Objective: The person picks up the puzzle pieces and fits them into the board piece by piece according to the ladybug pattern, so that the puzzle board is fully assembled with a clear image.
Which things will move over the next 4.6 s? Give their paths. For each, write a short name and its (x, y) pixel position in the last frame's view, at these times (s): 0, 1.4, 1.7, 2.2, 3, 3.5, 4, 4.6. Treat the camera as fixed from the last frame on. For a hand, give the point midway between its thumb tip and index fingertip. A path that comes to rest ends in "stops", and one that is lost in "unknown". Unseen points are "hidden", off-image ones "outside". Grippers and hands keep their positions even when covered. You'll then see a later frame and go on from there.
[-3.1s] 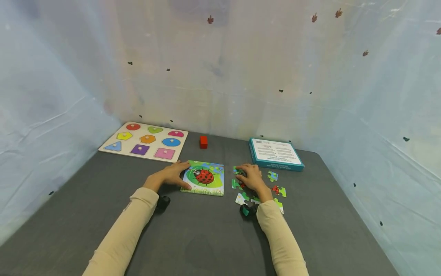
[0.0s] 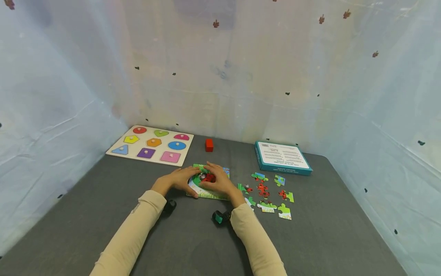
blue and green edge puzzle piece: (260, 177) (258, 176) (257, 176) (258, 176) (240, 166) (219, 169) (213, 171) (211, 171)
right hand: (199, 175) (259, 177) (259, 178) (258, 177) (239, 168) (219, 171) (210, 174) (207, 175)

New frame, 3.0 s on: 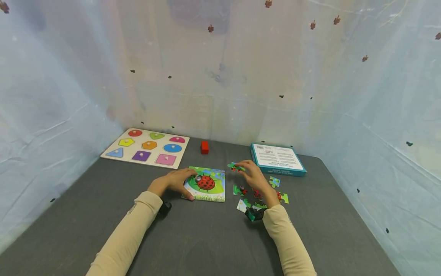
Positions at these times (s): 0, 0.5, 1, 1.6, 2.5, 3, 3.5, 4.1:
blue and green edge puzzle piece: (236, 167) (215, 170) (209, 173) stops
right hand: (234, 170) (214, 173) (206, 176) (203, 177) (202, 177) (202, 177) (205, 172) (241, 161)

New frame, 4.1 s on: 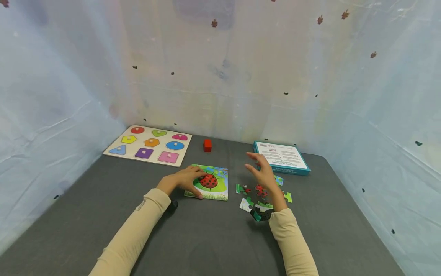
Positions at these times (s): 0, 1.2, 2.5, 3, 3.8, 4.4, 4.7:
blue and green corner puzzle piece: (279, 180) (278, 181) (276, 178) (264, 166) (234, 165) (221, 175) (220, 174)
right hand: (244, 160) (279, 181) (278, 180) (264, 167) (233, 167) (222, 174) (219, 175)

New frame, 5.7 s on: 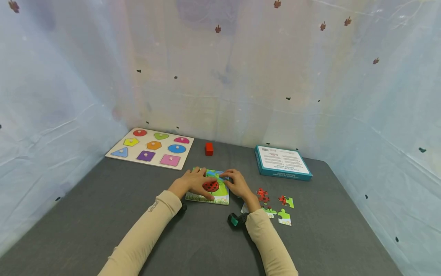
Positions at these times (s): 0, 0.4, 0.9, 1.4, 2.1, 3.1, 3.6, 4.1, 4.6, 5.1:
green puzzle piece with ladybug head: (243, 195) (243, 195) (243, 195) (243, 195) (243, 195) (243, 193) (243, 193) (232, 185) (208, 181) (200, 183)
left hand: (213, 189) (212, 189) (199, 186) (193, 187) unknown
right hand: (219, 179) (217, 180) (217, 180) (218, 180) (225, 176) (243, 193) (242, 196) (231, 186) (209, 182) (200, 184)

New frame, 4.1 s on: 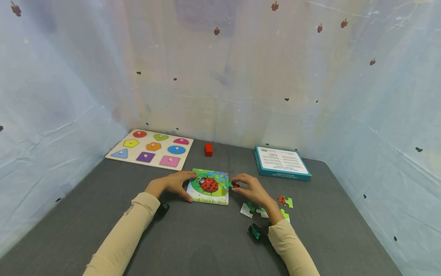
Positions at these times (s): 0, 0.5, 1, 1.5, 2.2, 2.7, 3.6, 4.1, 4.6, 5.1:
green puzzle piece with ladybug head: (231, 185) (207, 181) (199, 183) stops
right hand: (230, 186) (208, 183) (200, 184) stops

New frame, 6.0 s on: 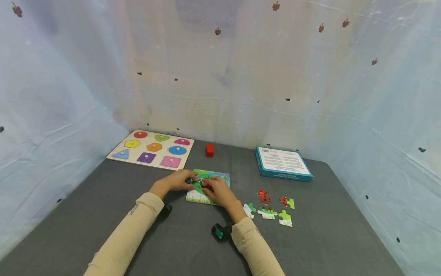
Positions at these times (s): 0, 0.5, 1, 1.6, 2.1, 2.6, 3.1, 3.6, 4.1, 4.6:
red black-spotted puzzle piece: (264, 196) (264, 196) (264, 196) (264, 196) (264, 196) (264, 196) (259, 192) (227, 182) (211, 186) (211, 185)
right hand: (198, 188) (198, 187) (199, 187) (228, 178) (260, 186) (264, 197) (258, 194) (227, 186) (212, 187) (209, 188)

